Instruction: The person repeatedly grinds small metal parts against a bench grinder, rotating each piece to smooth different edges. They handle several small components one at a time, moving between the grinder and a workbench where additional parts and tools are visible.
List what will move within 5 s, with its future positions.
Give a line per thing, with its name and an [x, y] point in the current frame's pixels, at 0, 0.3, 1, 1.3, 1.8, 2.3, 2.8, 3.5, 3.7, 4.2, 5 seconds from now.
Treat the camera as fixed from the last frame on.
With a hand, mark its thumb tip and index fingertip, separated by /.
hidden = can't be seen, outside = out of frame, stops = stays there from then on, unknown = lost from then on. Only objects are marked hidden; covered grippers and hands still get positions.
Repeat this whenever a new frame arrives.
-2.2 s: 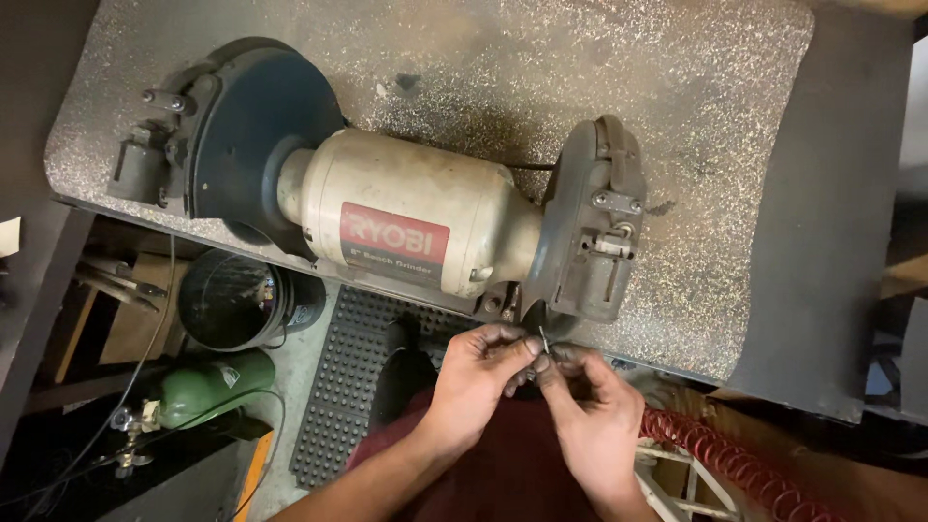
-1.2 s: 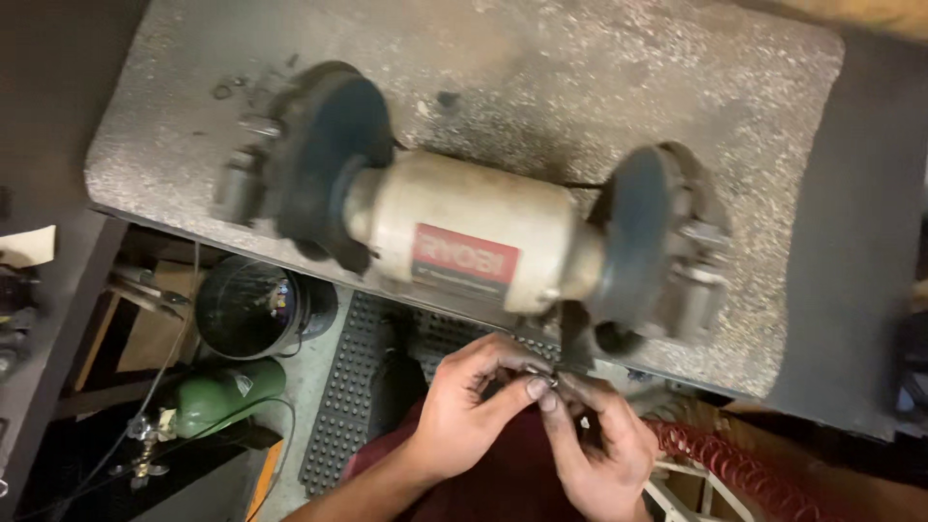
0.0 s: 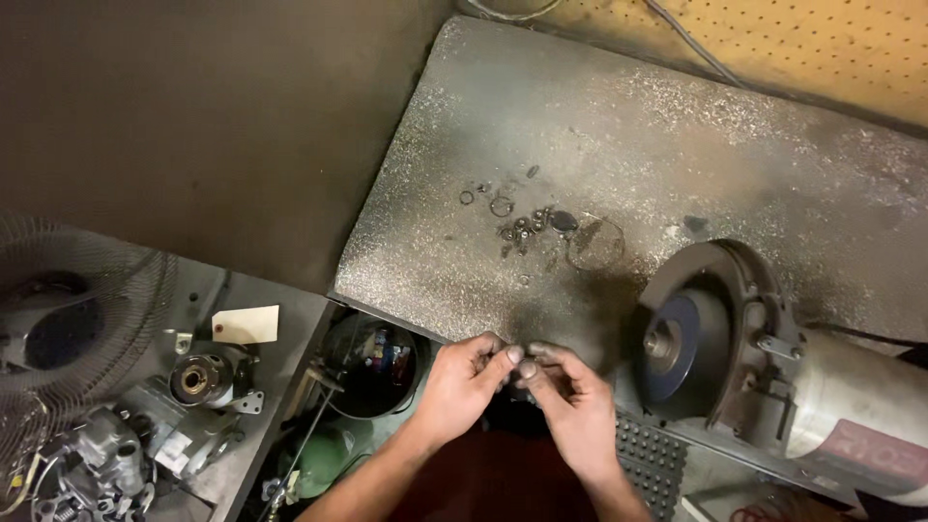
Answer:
small silver metal pin: [522, 361] [536, 361] [526, 366] [434, 362] [170, 491] hidden hidden hidden hidden hidden hidden
small metal hex nut: hidden hidden [492, 251] [405, 369] outside outside outside outside outside [216, 445] [611, 482]
left hand: [517, 353]/[499, 375] [508, 274]/[492, 278] [504, 262]/[494, 253] [408, 375]/[401, 368] outside outside outside outside outside [201, 462]/[209, 436] [599, 496]/[602, 478]
right hand: [525, 370]/[527, 350] [536, 363]/[535, 359] [528, 374]/[525, 373] [438, 370]/[434, 366] [169, 501]/[171, 496] outside outside outside outside [224, 457]/[226, 436] [608, 501]/[619, 480]

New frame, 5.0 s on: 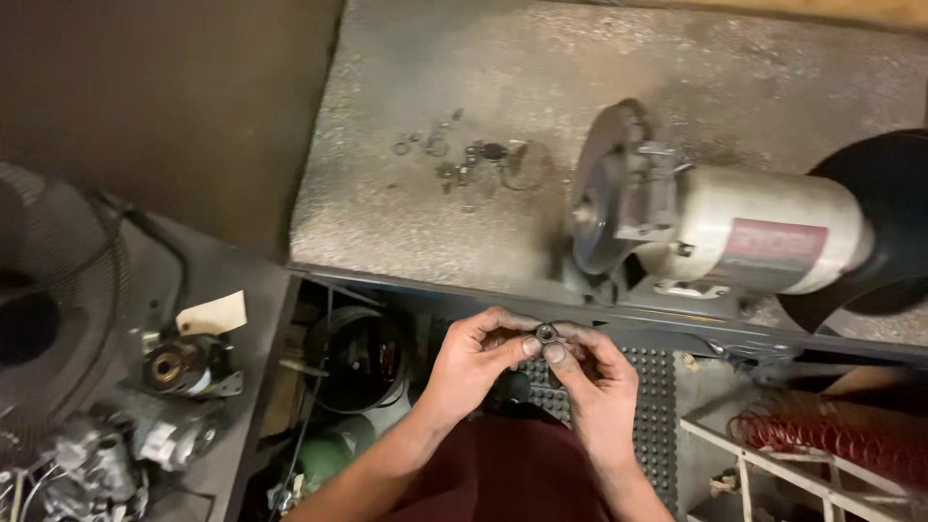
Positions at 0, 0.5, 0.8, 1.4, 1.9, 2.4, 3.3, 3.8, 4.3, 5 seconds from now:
small metal hex nut: [547, 334] [589, 295] [589, 289] [586, 280] stops
left hand: [537, 345]/[538, 332] [584, 303]/[581, 297] [586, 295]/[582, 294] [582, 285]/[574, 289] [584, 285]/[581, 283] stops
right hand: [549, 352]/[554, 332] [595, 308]/[598, 298] [594, 304]/[599, 297] [592, 292]/[591, 290] [595, 292]/[596, 292] [597, 289]/[599, 288] [597, 292]/[600, 293] [599, 300]/[605, 298] [595, 291]/[598, 291] [596, 292]/[599, 292]

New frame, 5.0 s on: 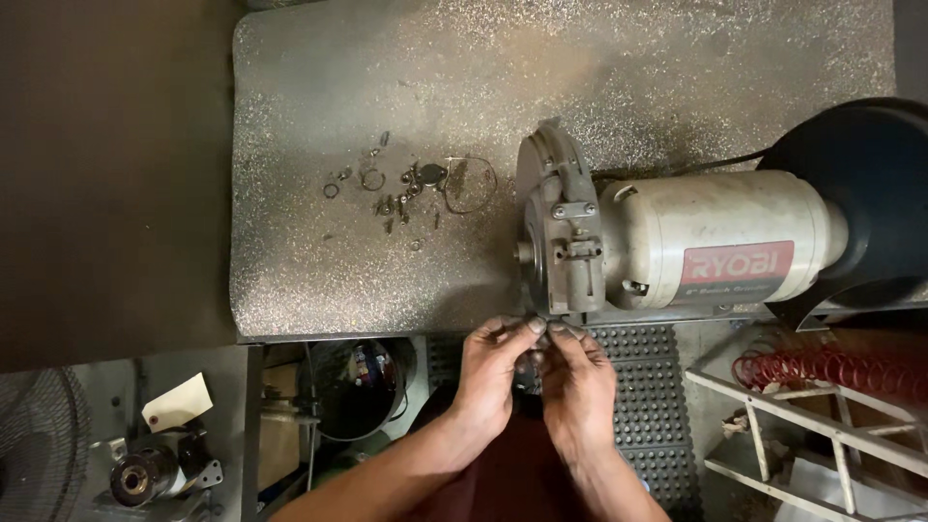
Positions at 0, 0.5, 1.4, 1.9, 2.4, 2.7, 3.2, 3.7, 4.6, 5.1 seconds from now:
small metal hex nut: [547, 320] [552, 336] [552, 324] [555, 323] [551, 339] [561, 335] [556, 327] [550, 327] [560, 326] [559, 329]
left hand: [540, 326]/[534, 325] [545, 350]/[540, 335] [543, 333]/[537, 341] [549, 332]/[548, 332] [539, 350]/[537, 334] [552, 340]/[552, 342] [550, 334]/[552, 330] [546, 344]/[542, 343] [554, 336]/[554, 334] [558, 344]/[554, 342]
right hand: [554, 331]/[556, 331] [564, 352]/[561, 346] [559, 334]/[559, 335] [563, 335]/[562, 332] [559, 347]/[555, 346] [563, 351]/[561, 349] [567, 337]/[562, 339] [563, 338]/[557, 349] [571, 336]/[567, 341] [574, 335]/[572, 355]

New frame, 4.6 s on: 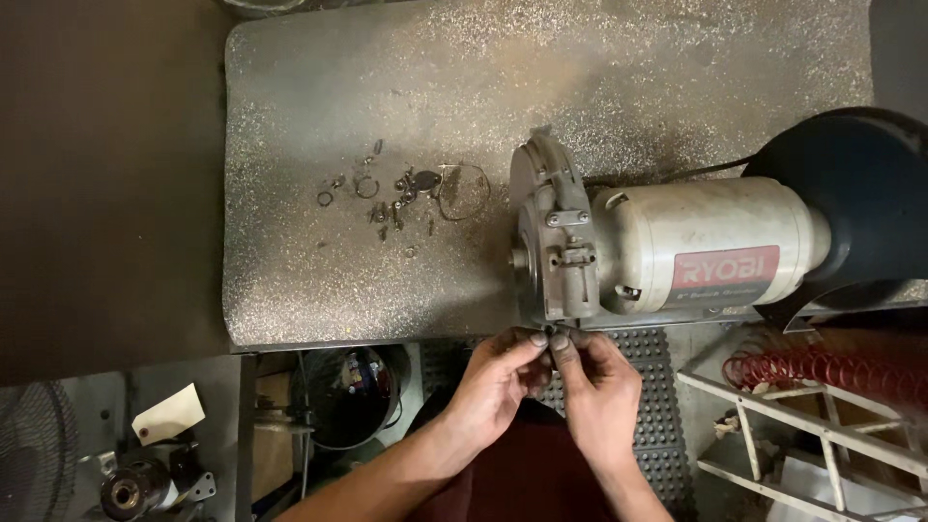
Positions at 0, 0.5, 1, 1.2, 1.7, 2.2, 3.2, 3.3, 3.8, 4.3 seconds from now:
left hand: [544, 341]/[544, 339] [548, 348]/[544, 347] [551, 344]/[547, 341] [553, 351]/[549, 348] [546, 351]/[541, 352] [542, 339]/[544, 335] [542, 355]/[542, 345] [542, 362]/[539, 343] [548, 347]/[552, 351] [540, 343]/[542, 340]
right hand: [560, 340]/[556, 346] [563, 339]/[561, 359] [560, 329]/[556, 356] [564, 339]/[559, 359] [568, 343]/[561, 363] [556, 337]/[553, 351] [558, 361]/[552, 366] [558, 364]/[552, 361] [557, 357]/[554, 349] [555, 344]/[555, 338]

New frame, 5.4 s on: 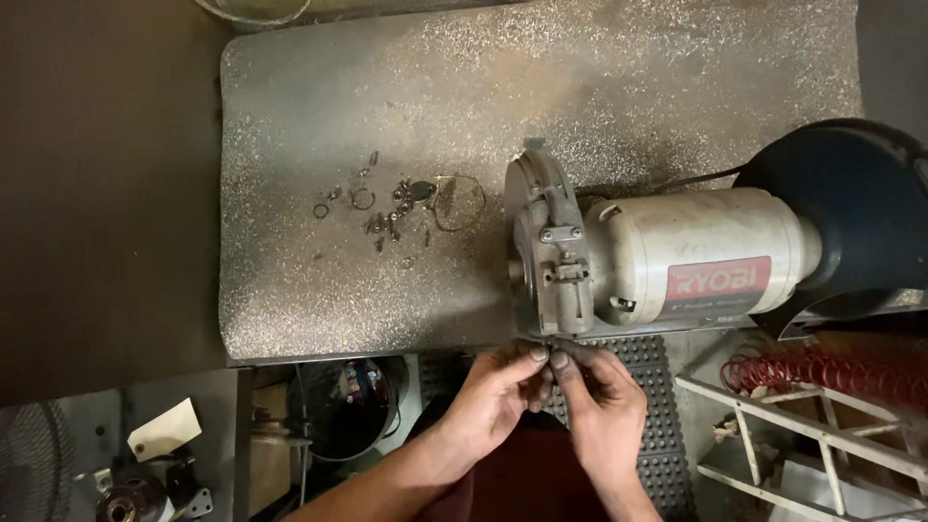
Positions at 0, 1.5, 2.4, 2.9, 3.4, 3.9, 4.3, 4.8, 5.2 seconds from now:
right hand: [560, 358]/[555, 350] [560, 349]/[557, 352] [577, 353]/[571, 367] [563, 348]/[558, 352] [560, 344]/[560, 357] [559, 363]/[554, 349] [559, 345]/[569, 376] [553, 364]/[554, 361] [555, 359]/[564, 381]

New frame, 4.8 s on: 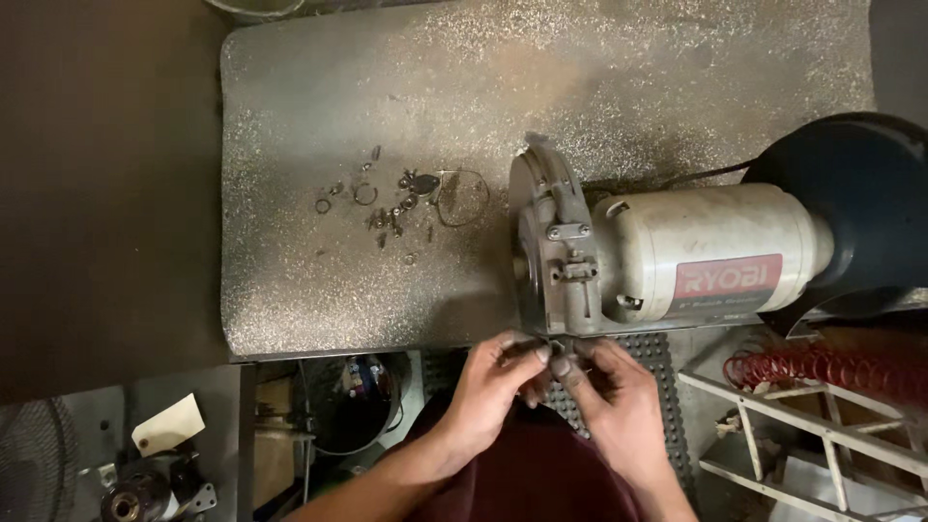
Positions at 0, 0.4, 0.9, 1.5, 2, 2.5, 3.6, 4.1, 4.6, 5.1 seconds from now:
small metal hex nut: [555, 348] [551, 346] [550, 344] [549, 342] [545, 342] [542, 339] [541, 336] [546, 342] [541, 340] [537, 336]
left hand: [547, 358]/[552, 356] [547, 362]/[549, 360] [543, 350]/[545, 352] [542, 346]/[543, 347] [538, 346]/[537, 347] [535, 341]/[536, 340] [536, 342]/[530, 347] [540, 346]/[542, 356] [537, 337]/[532, 347] [535, 337]/[530, 348]
right hand: [559, 362]/[560, 359] [562, 357]/[570, 379] [558, 359]/[558, 354] [555, 359]/[555, 354] [553, 355]/[552, 353] [552, 350]/[557, 368] [552, 348]/[551, 358] [556, 355]/[557, 367] [547, 359]/[549, 366] [549, 342]/[546, 348]

